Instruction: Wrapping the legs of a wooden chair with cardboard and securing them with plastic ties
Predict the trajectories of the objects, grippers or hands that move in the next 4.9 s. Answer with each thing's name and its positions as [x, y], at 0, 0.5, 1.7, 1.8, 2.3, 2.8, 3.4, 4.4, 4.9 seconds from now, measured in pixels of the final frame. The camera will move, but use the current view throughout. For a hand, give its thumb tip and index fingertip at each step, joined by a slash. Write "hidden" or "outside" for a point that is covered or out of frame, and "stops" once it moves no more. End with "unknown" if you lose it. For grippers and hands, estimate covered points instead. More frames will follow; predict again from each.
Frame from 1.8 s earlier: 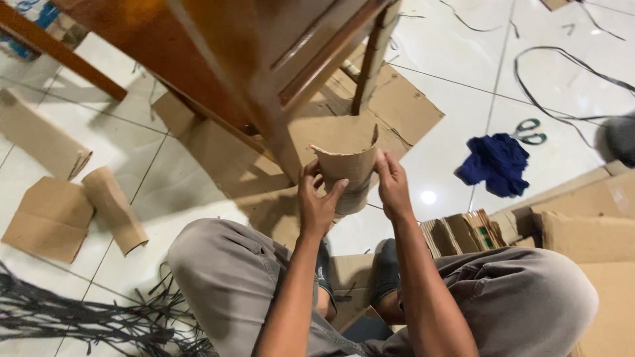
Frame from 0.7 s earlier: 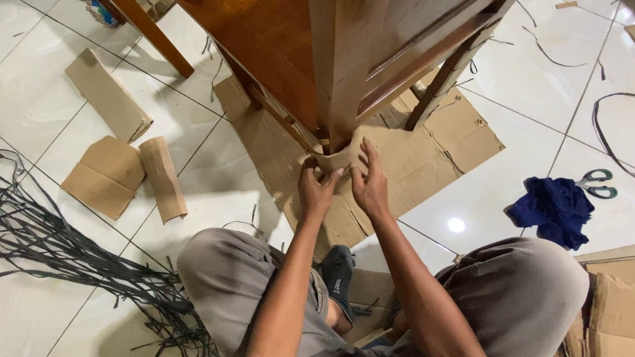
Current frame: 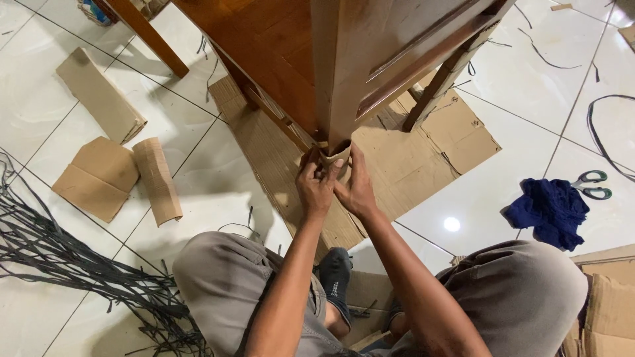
curved cardboard sleeve: [336, 161] [333, 157] [341, 156] [340, 158] [337, 157] [334, 163] [330, 174] stops
black plastic tie: hidden hidden hidden hidden hidden hidden hidden [251, 237] [270, 217]
left hand: [345, 158]/[328, 159] [353, 157]/[334, 151] [357, 161]/[356, 149] [356, 160]/[355, 150] [351, 153]/[351, 145] [349, 176]/[317, 141] [329, 209]/[315, 206] [278, 248]/[266, 245] [280, 230]/[280, 223]
right hand: [328, 173]/[346, 139] [333, 160]/[332, 136] [333, 157]/[340, 132] [330, 156]/[337, 131] [322, 173]/[339, 156] [335, 183]/[356, 148] [347, 223]/[360, 202] [334, 248]/[336, 239] [336, 247]/[337, 238]

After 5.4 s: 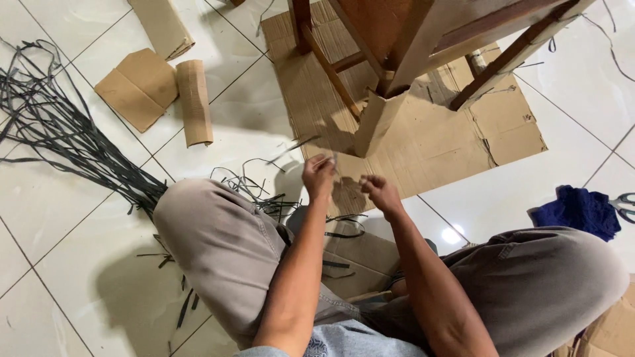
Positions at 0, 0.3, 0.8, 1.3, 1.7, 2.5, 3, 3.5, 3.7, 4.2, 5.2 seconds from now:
curved cardboard sleeve: [378, 122] [378, 122] [378, 122] [387, 106] [394, 99] [394, 102] [396, 104] [406, 95] stops
black plastic tie: [325, 162] [368, 174] [433, 161] [432, 120] [416, 95] [372, 83] [363, 94] [377, 109] [380, 109] [392, 117] [395, 117]
left hand: [333, 160]/[322, 155] [369, 184]/[362, 175] [369, 213]/[371, 206] [402, 119]/[371, 94] [416, 111]/[389, 80] [383, 107]/[379, 78] [364, 89]/[366, 93] [383, 104]/[383, 107] [385, 105]/[384, 108] [396, 115]/[391, 117] [394, 126]/[392, 121]
right hand: [359, 181]/[361, 178] [380, 161]/[376, 161] [449, 145]/[431, 143] [438, 110]/[432, 103] [395, 106]/[398, 99] [380, 101]/[400, 89] [383, 102]/[403, 90] [385, 110]/[404, 101] [394, 112]/[410, 94] [404, 125]/[400, 114] [403, 112]/[404, 116]

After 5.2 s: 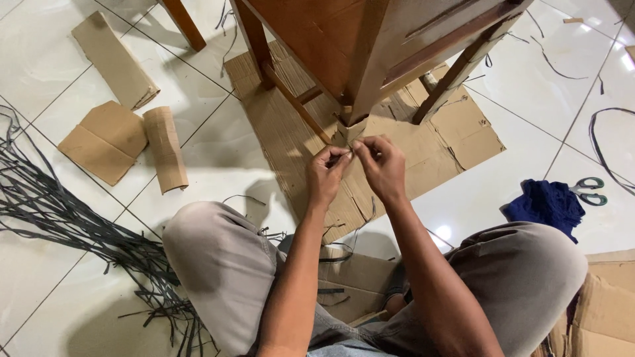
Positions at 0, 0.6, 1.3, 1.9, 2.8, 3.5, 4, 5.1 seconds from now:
black plastic tie: [350, 150] [344, 147] [342, 143] [343, 143] [344, 146] [340, 142] [339, 142] [334, 145]
left hand: [351, 158]/[349, 153] [335, 159]/[336, 154] [339, 147]/[340, 148] [335, 143]/[339, 144] [337, 150]/[338, 150] [322, 138]/[326, 135] [315, 138]/[318, 141] [327, 143]/[328, 150]
right hand: [357, 145]/[358, 147] [351, 145]/[351, 150] [346, 149]/[346, 146] [348, 149]/[352, 145] [353, 154]/[349, 148] [353, 156]/[348, 148] [357, 152]/[351, 145] [345, 152]/[341, 143]

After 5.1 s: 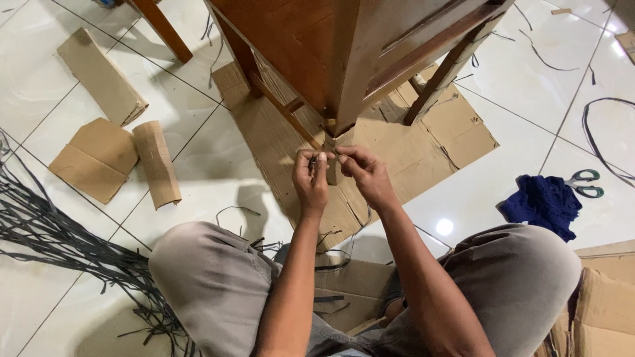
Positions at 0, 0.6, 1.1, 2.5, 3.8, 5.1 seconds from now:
left hand: [322, 152]/[324, 159] [330, 152]/[332, 149] [331, 152]/[337, 147] [329, 151]/[335, 147] [330, 150]/[334, 147] [328, 144]/[325, 144]
right hand: [341, 160]/[336, 151] [336, 154]/[335, 152] [338, 155]/[337, 153] [339, 157]/[337, 154] [342, 155]/[338, 151] [344, 156]/[347, 159]

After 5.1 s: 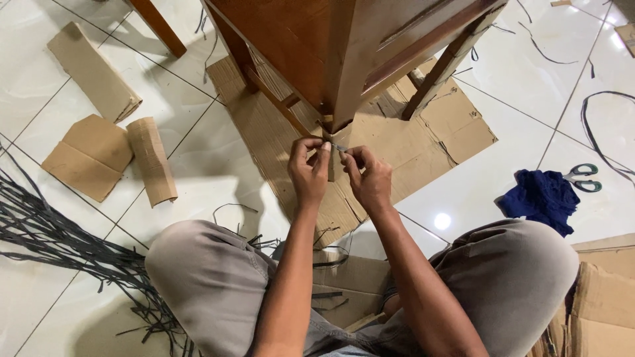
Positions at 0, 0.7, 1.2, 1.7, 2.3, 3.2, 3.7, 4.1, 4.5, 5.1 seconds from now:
black plastic tie: hidden hidden [350, 232] [347, 231] [357, 200] [358, 192] [378, 191] [373, 181] [381, 164] [358, 123]
left hand: [326, 143]/[323, 143] [316, 137]/[318, 140] [318, 157]/[319, 161] [331, 197]/[329, 197] [355, 189]/[354, 193] [354, 183]/[350, 183] [343, 160]/[325, 143] [343, 158]/[326, 146] [347, 158]/[335, 148] [326, 118]/[328, 110]
right hand: [343, 155]/[345, 158] [341, 166]/[347, 171] [364, 199]/[365, 196] [352, 231]/[352, 228] [355, 203]/[361, 192] [358, 190]/[358, 194] [380, 180]/[381, 179] [374, 175]/[375, 172] [385, 163]/[387, 159] [358, 128]/[358, 119]

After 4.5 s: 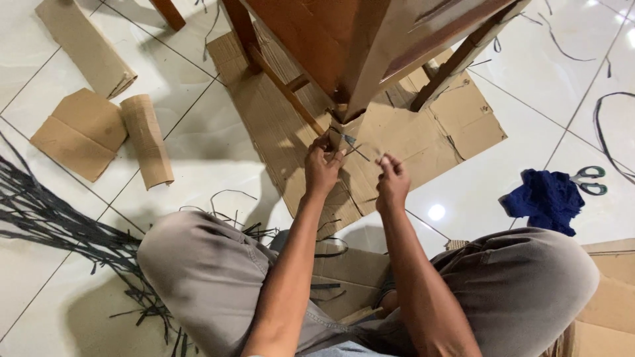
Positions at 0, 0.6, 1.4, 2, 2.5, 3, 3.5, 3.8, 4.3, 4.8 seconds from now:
black plastic tie: [381, 161] [359, 117] [337, 154] [338, 161] [336, 163] [333, 172] [336, 167] stops
left hand: [345, 153]/[334, 142] [325, 109]/[327, 101] [321, 151]/[317, 153] [328, 156]/[328, 157] [329, 158]/[330, 157] [336, 168]/[334, 169] [332, 175]/[332, 169] [334, 177]/[332, 170] [327, 172]/[327, 169] [328, 163]/[327, 163]
right hand: [385, 159]/[388, 154] [358, 121]/[359, 112] [357, 144]/[358, 147] [347, 162]/[346, 166] [342, 171]/[340, 173] [330, 182]/[330, 184] [339, 165]/[339, 163] [335, 162]/[335, 167] [335, 170]/[335, 166] [333, 168]/[335, 169]

